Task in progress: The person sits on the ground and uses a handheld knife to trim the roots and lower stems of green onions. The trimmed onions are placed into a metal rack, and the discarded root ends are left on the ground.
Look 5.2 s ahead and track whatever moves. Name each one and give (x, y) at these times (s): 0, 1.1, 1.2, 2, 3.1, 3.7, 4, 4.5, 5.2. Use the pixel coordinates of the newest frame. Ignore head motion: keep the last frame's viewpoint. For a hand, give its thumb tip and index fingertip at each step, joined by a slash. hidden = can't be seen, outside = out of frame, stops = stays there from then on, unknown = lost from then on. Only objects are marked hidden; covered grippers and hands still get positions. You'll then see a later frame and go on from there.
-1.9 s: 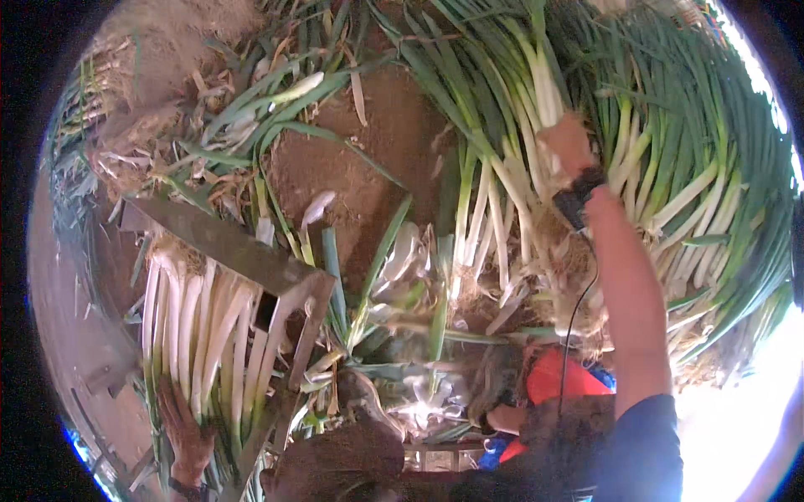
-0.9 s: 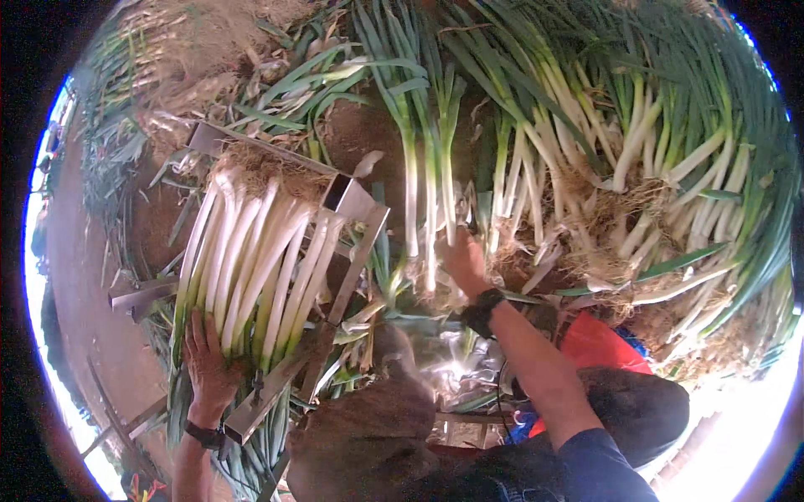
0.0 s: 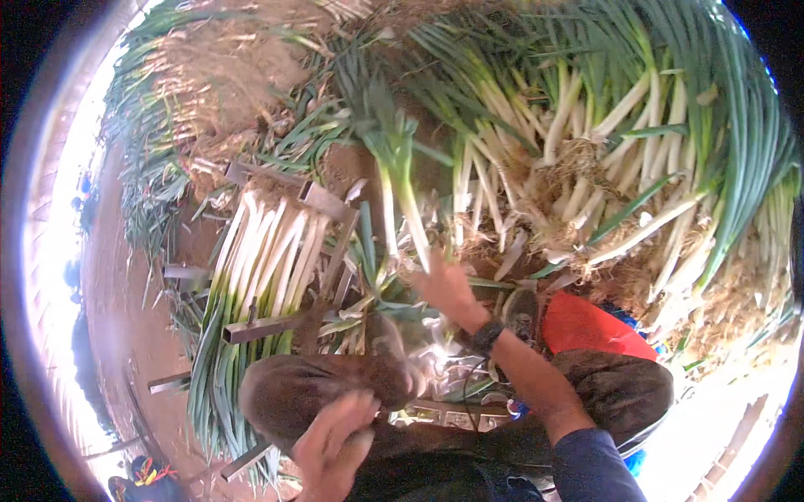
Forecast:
bunch of green onions: (400, 176) (422, 184) (422, 185) (411, 197) (399, 191) (406, 185) (376, 172) (407, 200) (401, 207)
long green onion: hidden hidden hidden hidden (435, 106) (440, 100) (438, 71) (420, 145) (411, 142)
left hand: (368, 433)/(357, 398) (457, 259)/(454, 256) (456, 258)/(454, 256) (441, 264)/(441, 260) (427, 258)/(424, 248) (439, 255)/(440, 254) (392, 257)/(409, 232) (439, 277)/(436, 272) (435, 282)/(429, 275)
right hand: (434, 267)/(433, 262) (541, 130)/(546, 118) (540, 128)/(546, 116) (445, 220)/(446, 204) (427, 243)/(434, 221) (464, 159)/(471, 152) (510, 117)/(504, 118) (479, 220)/(489, 200) (458, 211)/(465, 216)

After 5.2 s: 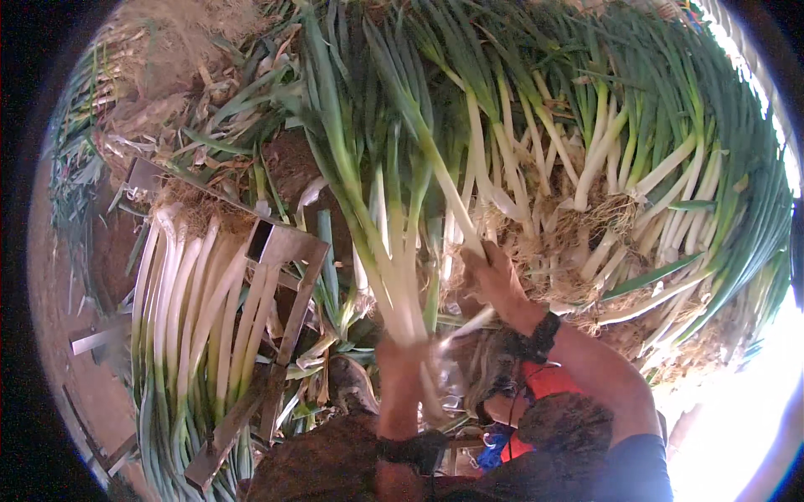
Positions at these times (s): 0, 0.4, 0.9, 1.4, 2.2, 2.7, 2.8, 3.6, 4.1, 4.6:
bunch of green onions: (383, 232) (407, 254) (450, 486) outside outside (518, 469) (496, 470) (577, 501) (527, 500) outside
left hand: (432, 341)/(417, 326) (450, 343)/(440, 335) outside outside outside/(535, 484) (499, 493)/(495, 469) (490, 489)/(482, 470) (537, 460)/(529, 442) outside/(531, 496) outside
right hand: (464, 250)/(466, 252) (461, 395)/(463, 380) (414, 494)/outside unknown

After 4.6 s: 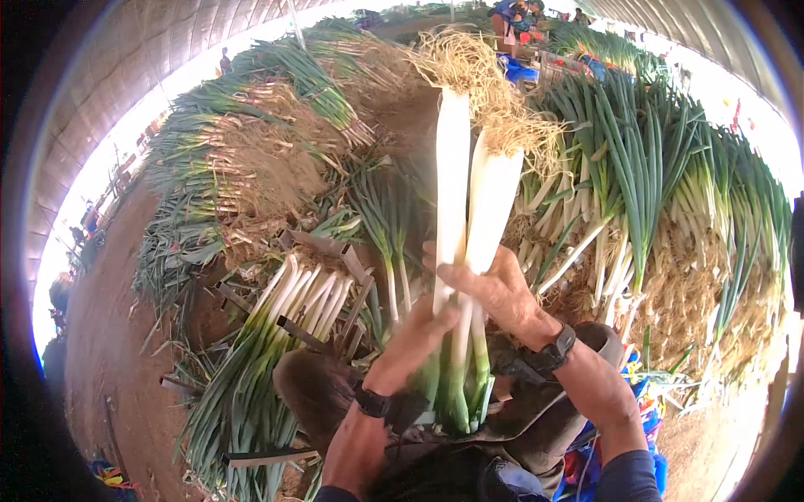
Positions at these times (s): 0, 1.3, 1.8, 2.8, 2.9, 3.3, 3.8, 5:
bunch of green onions: (465, 270) (424, 316) (312, 246) (191, 249) (121, 258) hidden (260, 326) (289, 329)
left hand: (463, 308)/(466, 303) (473, 350)/(462, 311) (360, 263)/(346, 244) (198, 244)/(165, 220) (108, 245)/(79, 222) unknown
right hand: (444, 275)/(437, 247) (372, 308)/(368, 285) (435, 355)/(443, 333) (466, 284)/(472, 267) (459, 273)/(467, 245) (404, 278)/(408, 248) (399, 340)/(398, 321) (483, 266)/(489, 252)

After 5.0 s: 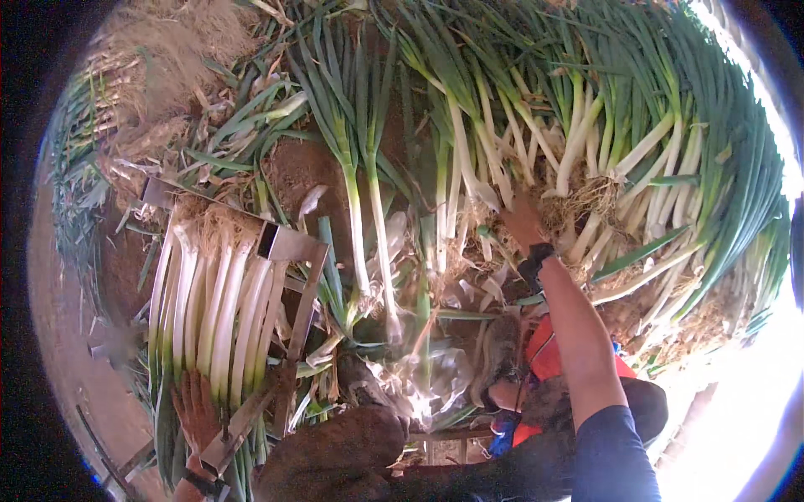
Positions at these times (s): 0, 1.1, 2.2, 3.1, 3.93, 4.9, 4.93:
bunch of green onions: (462, 132) (456, 115) (486, 118) (454, 136) (598, 138) outside outside
left hand: (211, 408)/(200, 377) (218, 413)/(203, 385) (212, 415)/(203, 387) (212, 406)/(203, 381) (235, 409)/(203, 372) (537, 496)/outside (540, 494)/outside
right hand: (503, 205)/(514, 185) (456, 182)/(470, 163) (502, 205)/(503, 192) (434, 218)/(452, 206) (693, 260)/(660, 235) outside outside

